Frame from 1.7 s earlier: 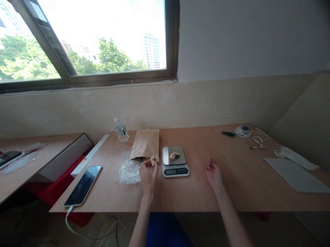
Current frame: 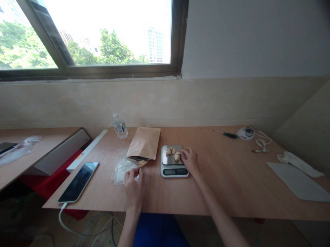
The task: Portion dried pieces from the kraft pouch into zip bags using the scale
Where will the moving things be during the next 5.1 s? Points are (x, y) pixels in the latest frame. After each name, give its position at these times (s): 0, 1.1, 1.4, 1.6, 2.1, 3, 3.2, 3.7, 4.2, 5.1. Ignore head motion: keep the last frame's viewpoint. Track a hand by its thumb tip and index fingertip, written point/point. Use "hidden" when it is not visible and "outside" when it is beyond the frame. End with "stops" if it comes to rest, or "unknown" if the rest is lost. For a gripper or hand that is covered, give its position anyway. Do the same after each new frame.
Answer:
clear zip bag: hidden hidden hidden hidden (128, 175) (147, 182) (154, 188) (162, 199) (170, 192) hidden
large tan dried piece: (142, 164) (170, 156) stops
left hand: (141, 170)/(141, 170) (137, 166)/(140, 169) (140, 168)/(137, 166) (140, 168)/(136, 166) (134, 181)/(134, 185) (153, 195)/(156, 193) (149, 194)/(151, 197) (140, 191)/(146, 196) (143, 180)/(143, 175) (142, 159)/(142, 156)
right hand: (182, 154)/(179, 152) (212, 159)/(211, 158) (212, 161)/(212, 159) (213, 159)/(212, 159) (214, 160)/(212, 160) (155, 192)/(149, 186) (164, 187)/(157, 189) (175, 193)/(171, 201) (180, 185)/(177, 189) unknown

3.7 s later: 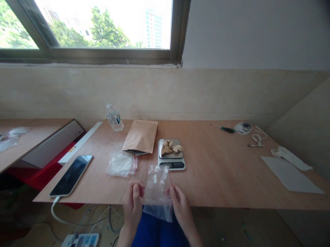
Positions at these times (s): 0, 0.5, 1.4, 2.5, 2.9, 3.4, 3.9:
clear zip bag: (158, 192) (166, 185) hidden (197, 166) (197, 166) (197, 166) (201, 163)
left hand: (136, 185)/(142, 190) (138, 174)/(139, 169) (138, 153)/(138, 150) (141, 152)/(139, 150) (146, 153)/(141, 151) (141, 155)/(142, 153) (137, 161)/(137, 156)
right hand: (171, 187)/(166, 194) (177, 179)/(173, 183) unknown

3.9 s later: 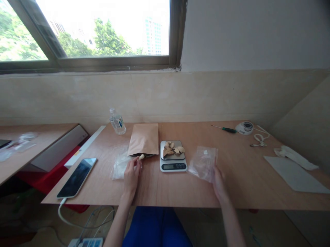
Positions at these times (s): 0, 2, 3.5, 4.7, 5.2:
clear zip bag: (203, 164) (210, 158) stops
small lobed dried piece: (170, 145) (188, 142) stops
pale wedge-shaped dried piece: (141, 157) (171, 142) stops
left hand: (140, 162)/(139, 158) (165, 140)/(168, 139) (144, 161)/(143, 155) (143, 157)/(144, 162) (140, 166)/(139, 173)
right hand: (213, 166)/(211, 169) (195, 140)/(193, 138) (218, 162)/(222, 161) (217, 163)/(221, 161) (218, 158)/(223, 153)

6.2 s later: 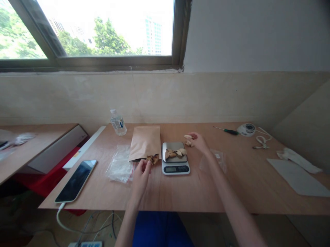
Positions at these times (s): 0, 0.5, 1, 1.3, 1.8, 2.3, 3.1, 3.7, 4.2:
pale wedge-shaped dried piece: (188, 137) (196, 158) (197, 158) (197, 158) (197, 158) (197, 158) (196, 158) hidden hidden
dark brown dried piece: (153, 159) (173, 144) (175, 146) stops
round cream dried piece: hidden hidden hidden hidden hidden hidden hidden (144, 160) (153, 161)
left hand: (150, 161)/(149, 168) (172, 142)/(170, 146) (163, 145)/(162, 149) (151, 163)/(150, 167) (139, 163)/(141, 162) (148, 158)/(145, 159) (148, 156)/(142, 156) (146, 165)/(140, 164) (153, 168)/(148, 164)
right hand: (186, 136)/(187, 136) (196, 158)/(196, 157) (199, 157)/(197, 156) (200, 157)/(198, 156) (200, 157)/(198, 156) (200, 157)/(198, 156) (201, 157)/(199, 156) (191, 149)/(189, 144) (172, 144)/(171, 143)

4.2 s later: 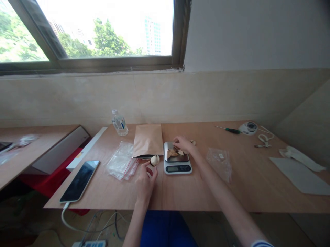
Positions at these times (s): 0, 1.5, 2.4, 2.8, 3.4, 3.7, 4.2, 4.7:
clear zip bag: (219, 164) (219, 164) (219, 164) (219, 164) (218, 162) (222, 168) (170, 178) (164, 174)
dark brown dried piece: (176, 146) (199, 149) stops
round cream dried piece: (155, 161) (179, 145) stops
left hand: (155, 168)/(150, 164) (176, 147)/(173, 143) (161, 159)/(163, 158) (160, 159)/(163, 158) (160, 159)/(162, 158) (158, 159)/(160, 159) (181, 185)/(183, 177) (174, 180)/(177, 189)
right hand: (174, 144)/(173, 143) (208, 150)/(204, 148) (211, 152)/(208, 150) (211, 152)/(207, 150) (225, 160)/(233, 159) (232, 167)/(235, 170) (185, 185)/(179, 178) (179, 186)/(174, 178)

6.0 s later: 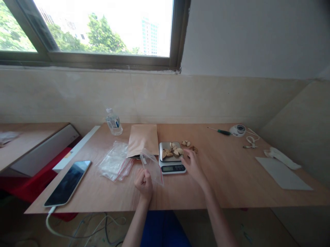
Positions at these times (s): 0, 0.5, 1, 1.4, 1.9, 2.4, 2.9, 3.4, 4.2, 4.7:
oval pale dried piece: (178, 152) (181, 154) (190, 153) (206, 159) stops
pale wedge-shaped dried piece: (193, 159) (193, 159) (193, 159) (193, 159) (193, 159) (180, 155) (179, 156) (179, 155) (195, 160) (191, 162)
left hand: (146, 172)/(148, 182) (146, 170)/(148, 177) (142, 170)/(141, 171) (142, 172)/(140, 169) (144, 173)/(140, 168) (144, 172)/(141, 168) (146, 173)/(142, 168) stops
right hand: (182, 158)/(183, 151) (179, 155)/(181, 150) (190, 153)/(192, 150) (203, 157)/(205, 155) (194, 160)/(191, 156) (181, 157)/(178, 154) (196, 165)/(193, 164) (182, 158)/(180, 153) (193, 159)/(192, 154) (185, 144)/(184, 141)

